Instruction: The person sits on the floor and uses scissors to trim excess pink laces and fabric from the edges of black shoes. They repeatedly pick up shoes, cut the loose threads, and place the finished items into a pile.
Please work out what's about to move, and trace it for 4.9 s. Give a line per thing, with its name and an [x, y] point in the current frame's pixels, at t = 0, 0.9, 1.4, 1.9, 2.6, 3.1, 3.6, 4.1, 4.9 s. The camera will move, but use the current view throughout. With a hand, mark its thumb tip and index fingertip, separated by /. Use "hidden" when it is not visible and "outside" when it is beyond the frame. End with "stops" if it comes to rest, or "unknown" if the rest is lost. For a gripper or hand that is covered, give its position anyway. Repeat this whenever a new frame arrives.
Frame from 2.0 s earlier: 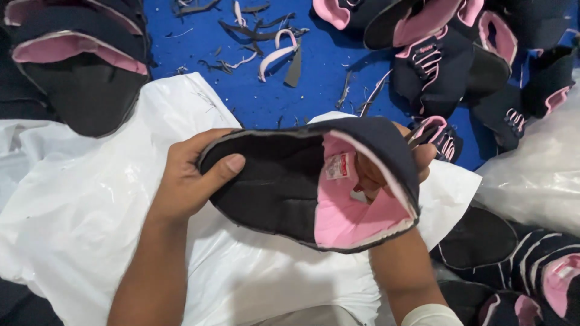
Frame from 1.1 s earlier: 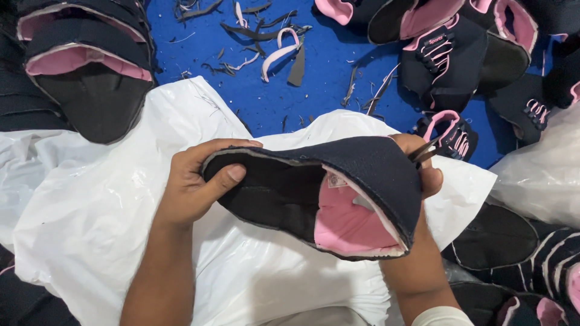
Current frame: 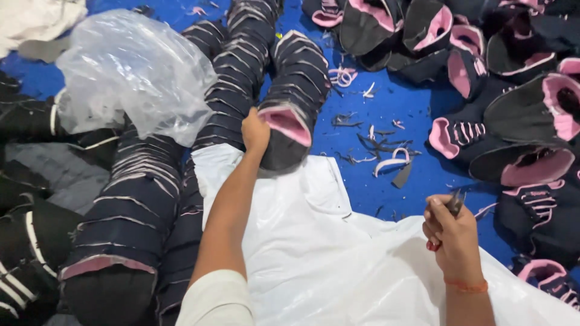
navy shoe upper with pink lining: [285, 131] [287, 116] [295, 69] [305, 92] stops
navy shoe upper with pink lining: [471, 131] [471, 131] [471, 131] [471, 131] [380, 206] [418, 181] [397, 203] stops
red-handled thread snips: [448, 216] [447, 198] [438, 196] [459, 206] [480, 205] [492, 200] [466, 198] [471, 200] [470, 201]
left hand: [261, 121]/[259, 116] [315, 119]/[293, 99] [319, 71]/[293, 56] [410, 134]/[424, 121] [415, 154]/[418, 153] [384, 199]/[385, 137] [377, 177]/[376, 146] [388, 191]/[381, 148] [382, 186]/[376, 142]
right hand: [435, 200]/[428, 201] [423, 195]/[421, 198] [418, 189]/[416, 191] [445, 189]/[441, 193] [443, 200]/[468, 185] [451, 193]/[451, 175] [435, 193]/[437, 177] [433, 195]/[442, 179] [433, 195]/[438, 185]

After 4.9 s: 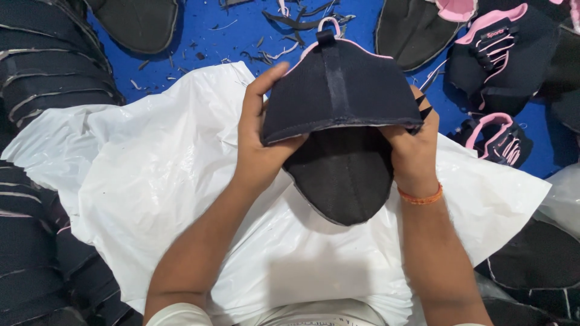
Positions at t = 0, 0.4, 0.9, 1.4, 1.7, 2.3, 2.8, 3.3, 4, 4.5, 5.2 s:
navy shoe upper with pink lining: [341, 122] [349, 96] [310, 122] [323, 124] [323, 120] [341, 113] [336, 116] [307, 93] [316, 95] [311, 94] [307, 88]
red-handled thread snips: [422, 109] [430, 103] [401, 114] [423, 113] [446, 108] [428, 104] [417, 103] [354, 149] [340, 147] [355, 146] [337, 148]
left hand: [312, 132]/[282, 75] [315, 137]/[315, 103] [318, 165]/[315, 159] [321, 156]/[311, 157] [258, 122]/[288, 112] [329, 155]/[330, 139] [343, 168]/[338, 140] [316, 136]/[312, 125] [318, 140]/[316, 143] [311, 142]/[303, 103] [317, 133]/[311, 111]
right hand: [377, 116]/[380, 98] [391, 95]/[402, 74] [370, 111]/[372, 102] [394, 111]/[396, 90] [406, 98]/[429, 91] [396, 94]/[402, 93] [386, 98]/[394, 95] [342, 168]/[350, 125] [338, 161]/[348, 142] [349, 156]/[361, 139] [333, 166]/[348, 143]

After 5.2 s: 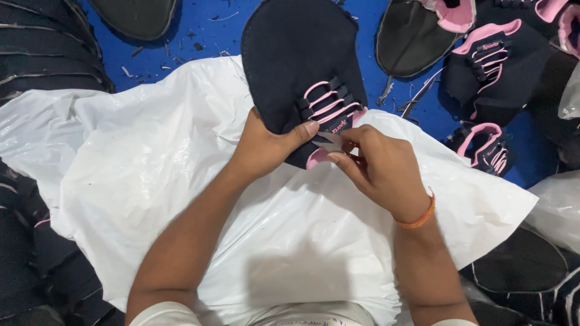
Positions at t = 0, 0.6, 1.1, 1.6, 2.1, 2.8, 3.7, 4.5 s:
navy shoe upper with pink lining: [304, 80] [282, 70] [279, 67] [275, 64] [270, 65] [268, 65] [269, 65] [286, 69]
red-handled thread snips: [335, 142] [341, 136] [339, 131] [337, 131] [337, 128] [341, 120] [353, 117] [378, 125]
left hand: [316, 126]/[309, 103] [309, 115]/[300, 100] [306, 113]/[296, 100] [304, 112]/[294, 96] [303, 109]/[294, 96] [303, 109]/[293, 96] [301, 107]/[286, 90] [310, 114]/[298, 93]
right hand: [329, 161]/[346, 138] [332, 149]/[351, 132] [333, 141]/[348, 133] [329, 142]/[347, 127] [329, 140]/[349, 126] [339, 129]/[349, 120] [345, 125]/[358, 117] [349, 128]/[376, 101]

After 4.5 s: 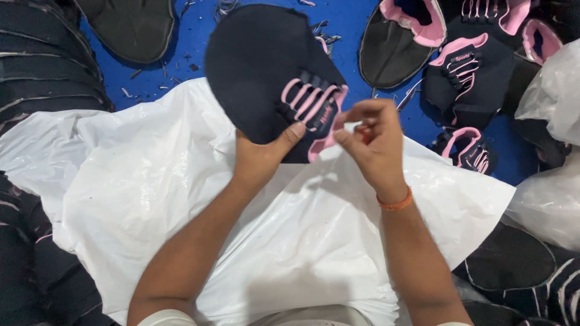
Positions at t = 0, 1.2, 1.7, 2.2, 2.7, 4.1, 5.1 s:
navy shoe upper with pink lining: [274, 83] [278, 80] [276, 82] [264, 73] [267, 73] [329, 147] [204, 41]
red-handled thread snips: [362, 131] [334, 144] [345, 150] [333, 132] [363, 123] [405, 124] [381, 109]
left hand: [298, 124]/[286, 105] [304, 127]/[296, 115] [301, 122]/[294, 110] [289, 114]/[280, 98] [291, 116]/[280, 98] [307, 209]/[279, 104] [160, 31]/[150, 15]
right hand: [335, 135]/[359, 109] [320, 140]/[330, 129] [338, 148]/[337, 146] [320, 144]/[338, 124] [348, 129]/[359, 120] [360, 140]/[376, 107] [345, 116]/[360, 100]

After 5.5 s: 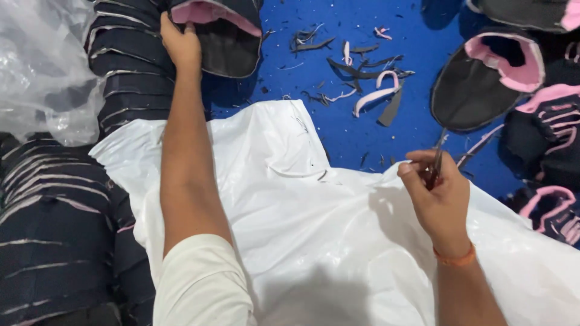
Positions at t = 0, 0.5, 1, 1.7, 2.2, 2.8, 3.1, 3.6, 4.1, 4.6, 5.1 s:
navy shoe upper with pink lining: [219, 27] [230, 59] stops
red-handled thread snips: [435, 163] [418, 175] [418, 205] [461, 176] [455, 180] [511, 159] [526, 175] [495, 181] [499, 185] [499, 191] [439, 198]
navy shoe upper with pink lining: hidden hidden hidden [429, 87] [429, 167] stops
navy shoe upper with pink lining: hidden hidden hidden hidden hidden [424, 51] [418, 230] [408, 152] [407, 153] [407, 155] [376, 131]
navy shoe upper with pink lining: hidden hidden hidden hidden hidden [358, 20] [333, 97] stops
left hand: [192, 27]/[179, 11] [218, 18]/outside outside [431, 121]/[452, 110] unknown
right hand: [403, 165]/[411, 158] [396, 170]/[403, 160] [400, 194]/[405, 188] [434, 170]/[433, 167] [429, 170]/[429, 167] [504, 137]/[505, 135] [490, 171]/[495, 153] [439, 190]/[454, 144] [451, 193]/[469, 143] [451, 196]/[473, 147] [437, 196]/[439, 173]

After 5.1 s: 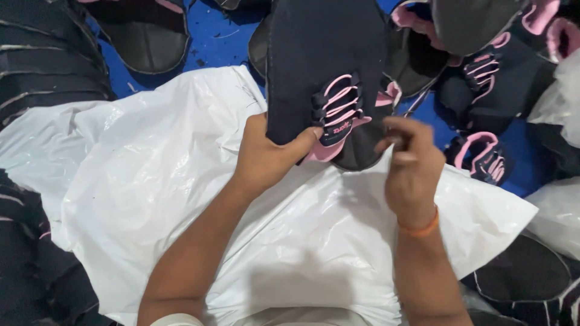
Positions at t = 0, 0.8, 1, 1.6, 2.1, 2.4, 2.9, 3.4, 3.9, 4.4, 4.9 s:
red-handled thread snips: [399, 140] [346, 141] [348, 142] [352, 148] [339, 153] [344, 153] [338, 152] [345, 146] [430, 109] [420, 88] [418, 97]
navy shoe upper with pink lining: [326, 74] [350, 81] [339, 84] [328, 84] [328, 89] [327, 90] [326, 87] [321, 83] [346, 95] [352, 125] [337, 89]
left hand: [317, 133]/[309, 145] [318, 135]/[319, 128] [315, 138]/[314, 138] [318, 140]/[315, 135] [317, 140]/[313, 133] [318, 140]/[315, 131] [318, 139]/[312, 133] [318, 133]/[311, 127] [309, 132]/[316, 118] [322, 190]/[340, 147] [283, 97]/[311, 82]
right hand: [397, 138]/[396, 114] [341, 153]/[354, 132] [343, 156]/[355, 133] [347, 158]/[361, 140] [335, 168]/[350, 145] [339, 166]/[353, 150] [336, 165]/[350, 150] [344, 155]/[357, 142] [389, 128]/[394, 88] [411, 92]/[400, 91] [397, 102]/[389, 113]

